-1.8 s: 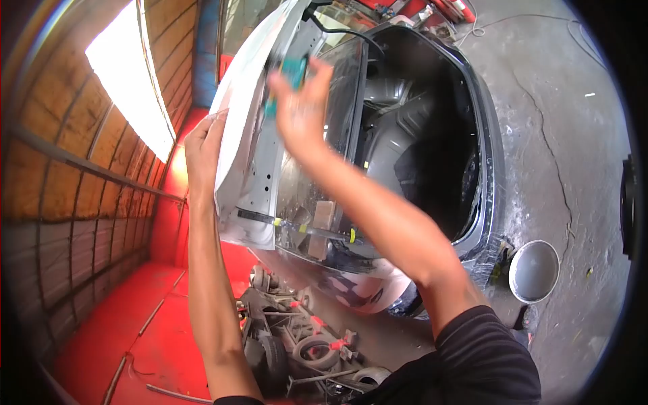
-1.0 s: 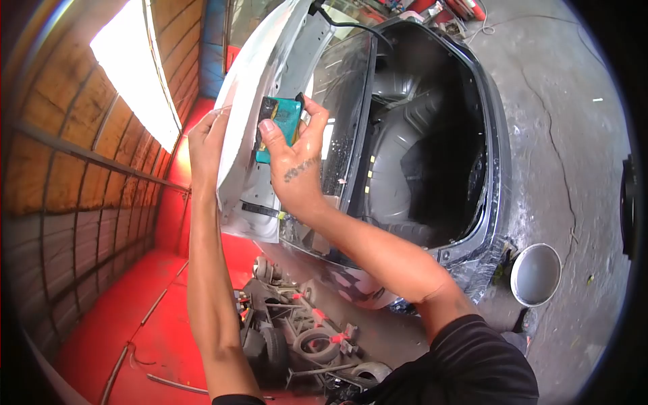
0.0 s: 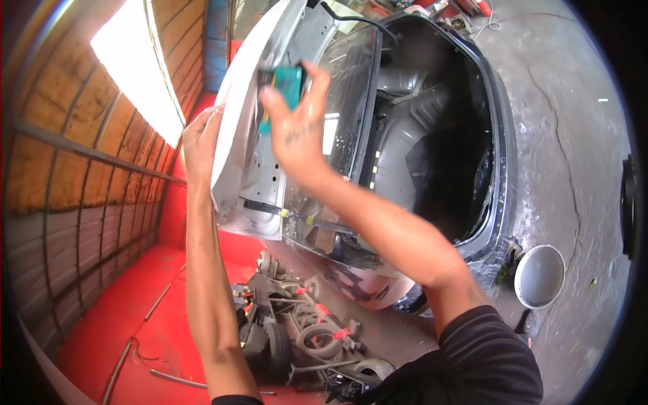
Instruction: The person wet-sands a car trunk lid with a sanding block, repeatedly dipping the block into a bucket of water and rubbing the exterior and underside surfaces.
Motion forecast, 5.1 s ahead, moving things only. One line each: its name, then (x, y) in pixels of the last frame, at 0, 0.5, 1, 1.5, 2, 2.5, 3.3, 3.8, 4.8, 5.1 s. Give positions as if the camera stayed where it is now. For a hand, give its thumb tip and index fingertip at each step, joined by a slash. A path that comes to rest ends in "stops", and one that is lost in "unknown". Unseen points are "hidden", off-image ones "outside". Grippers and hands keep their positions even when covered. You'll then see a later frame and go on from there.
teal sanding block with sandpaper: (281, 93) (280, 100) (291, 64) (284, 107) (294, 58) (280, 102) (290, 55) (288, 82) (298, 64) (357, 55)
white-gray car trunk lid: (253, 116) (250, 113) (258, 113) (260, 105) (259, 110) (254, 110) (256, 110) (260, 104) (265, 99) (276, 91)
left hand: (220, 110)/(230, 110) (220, 115)/(229, 114) (222, 112)/(231, 113) (224, 112)/(232, 113) (221, 111)/(230, 111) (221, 112)/(232, 112) (219, 112)/(228, 113) (222, 112)/(231, 113) (224, 112)/(232, 111) (222, 106)/(223, 93)
right hand: (266, 91)/(303, 68) (267, 94)/(301, 73) (271, 78)/(306, 59) (269, 97)/(304, 79) (276, 66)/(311, 49) (271, 87)/(306, 58) (272, 59)/(309, 48) (280, 68)/(312, 49) (288, 56)/(315, 43) (353, 59)/(373, 34)

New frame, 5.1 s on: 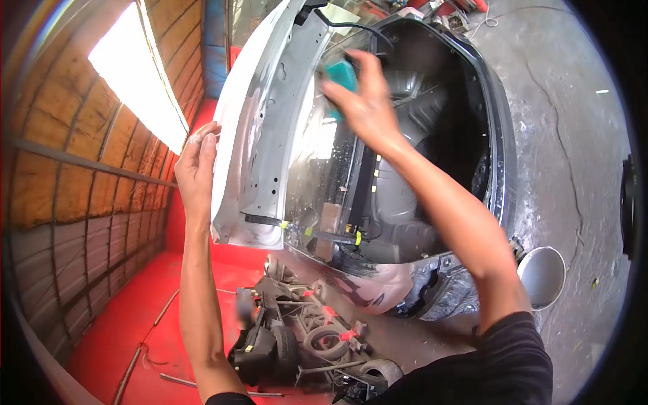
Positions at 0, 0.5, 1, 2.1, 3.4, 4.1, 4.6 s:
teal sanding block with sandpaper: (339, 81) (552, 258) hidden hidden (545, 288) (495, 236) (241, 186)
white-gray car trunk lid: (263, 122) (254, 123) (239, 126) (227, 144) (259, 145) (207, 190) (203, 202)
left hand: (214, 142)/(215, 125) (211, 149)/(199, 129) (195, 109)/(171, 123) (177, 179)/(162, 160) (165, 185)/(160, 183) (171, 200)/(166, 188) (186, 208)/(175, 175)
right hand: (334, 87)/(354, 57) (550, 260)/(557, 243) (552, 298)/(560, 290) (549, 301)/(553, 299) (544, 284)/(546, 277) (492, 234)/(496, 231) (228, 197)/(247, 165)

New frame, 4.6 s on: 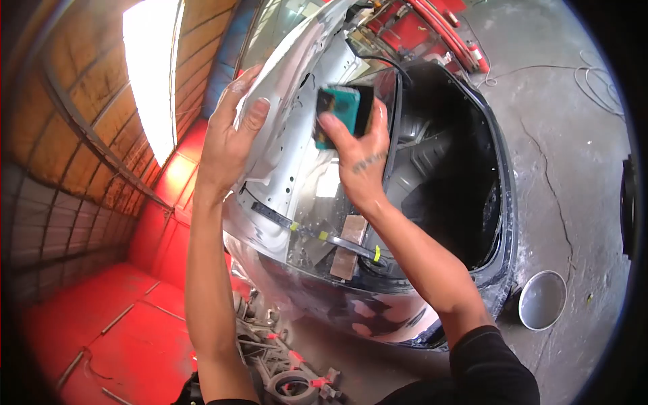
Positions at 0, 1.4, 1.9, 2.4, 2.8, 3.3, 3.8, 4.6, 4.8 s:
teal sanding block with sandpaper: (343, 113) (348, 131) (351, 129) (497, 191) (387, 164) (368, 132) (370, 131) (368, 143) (371, 144)
white-gray car trunk lid: (289, 111) (304, 114) (314, 120) (261, 150) (360, 138) (377, 114) (383, 99) (383, 110) (386, 110)
left hand: (271, 101)/(257, 69) (301, 126)/(285, 72) (336, 128)/(327, 73) (340, 131)/(327, 75) (356, 119)/(341, 68) (363, 112)/(344, 67) (351, 109)/(343, 72) (370, 121)/(348, 71) (380, 122)/(353, 72)
right hand: (324, 119)/(354, 96) (339, 131)/(344, 113) (346, 140)/(357, 107) (485, 190)/(490, 179) (383, 188)/(404, 149) (357, 153)/(376, 117) (358, 149)/(383, 115) (368, 148)/(375, 120) (370, 149)/(378, 124)

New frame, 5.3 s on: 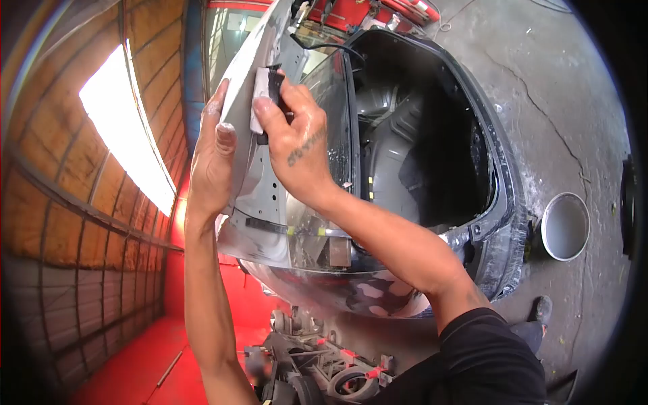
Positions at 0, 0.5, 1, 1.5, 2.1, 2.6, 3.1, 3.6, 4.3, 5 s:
teal sanding block with sandpaper: (267, 99) (259, 163) (269, 103) (260, 149) (258, 160) (264, 105) (254, 155) (266, 93) (260, 108) (259, 85)
white-gray car trunk lid: (249, 127) (259, 108) (253, 127) (268, 99) (265, 105) (246, 131) (258, 103) (247, 127) (246, 126) (237, 128)
left hand: (222, 126)/(225, 88) (222, 123)/(226, 83) (226, 120)/(233, 85) (219, 120)/(230, 93) (219, 124)/(227, 91) (217, 124)/(225, 89) (217, 125)/(226, 87) (221, 125)/(223, 88) (216, 134)/(222, 103) (229, 135)/(203, 104)
right hand: (262, 124)/(275, 83) (259, 160)/(263, 126) (264, 129)/(270, 102) (263, 150)/(273, 114) (258, 165)/(266, 127) (257, 137)/(275, 99) (248, 164)/(270, 117) (260, 117)/(275, 79) (256, 136)/(271, 94) (256, 87)/(261, 85)

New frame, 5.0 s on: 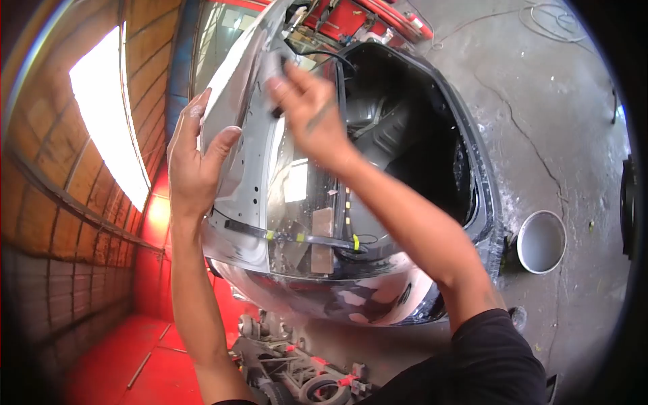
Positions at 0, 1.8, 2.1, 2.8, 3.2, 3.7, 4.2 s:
teal sanding block with sandpaper: (275, 81) hidden hidden hidden (547, 168) (535, 246) hidden

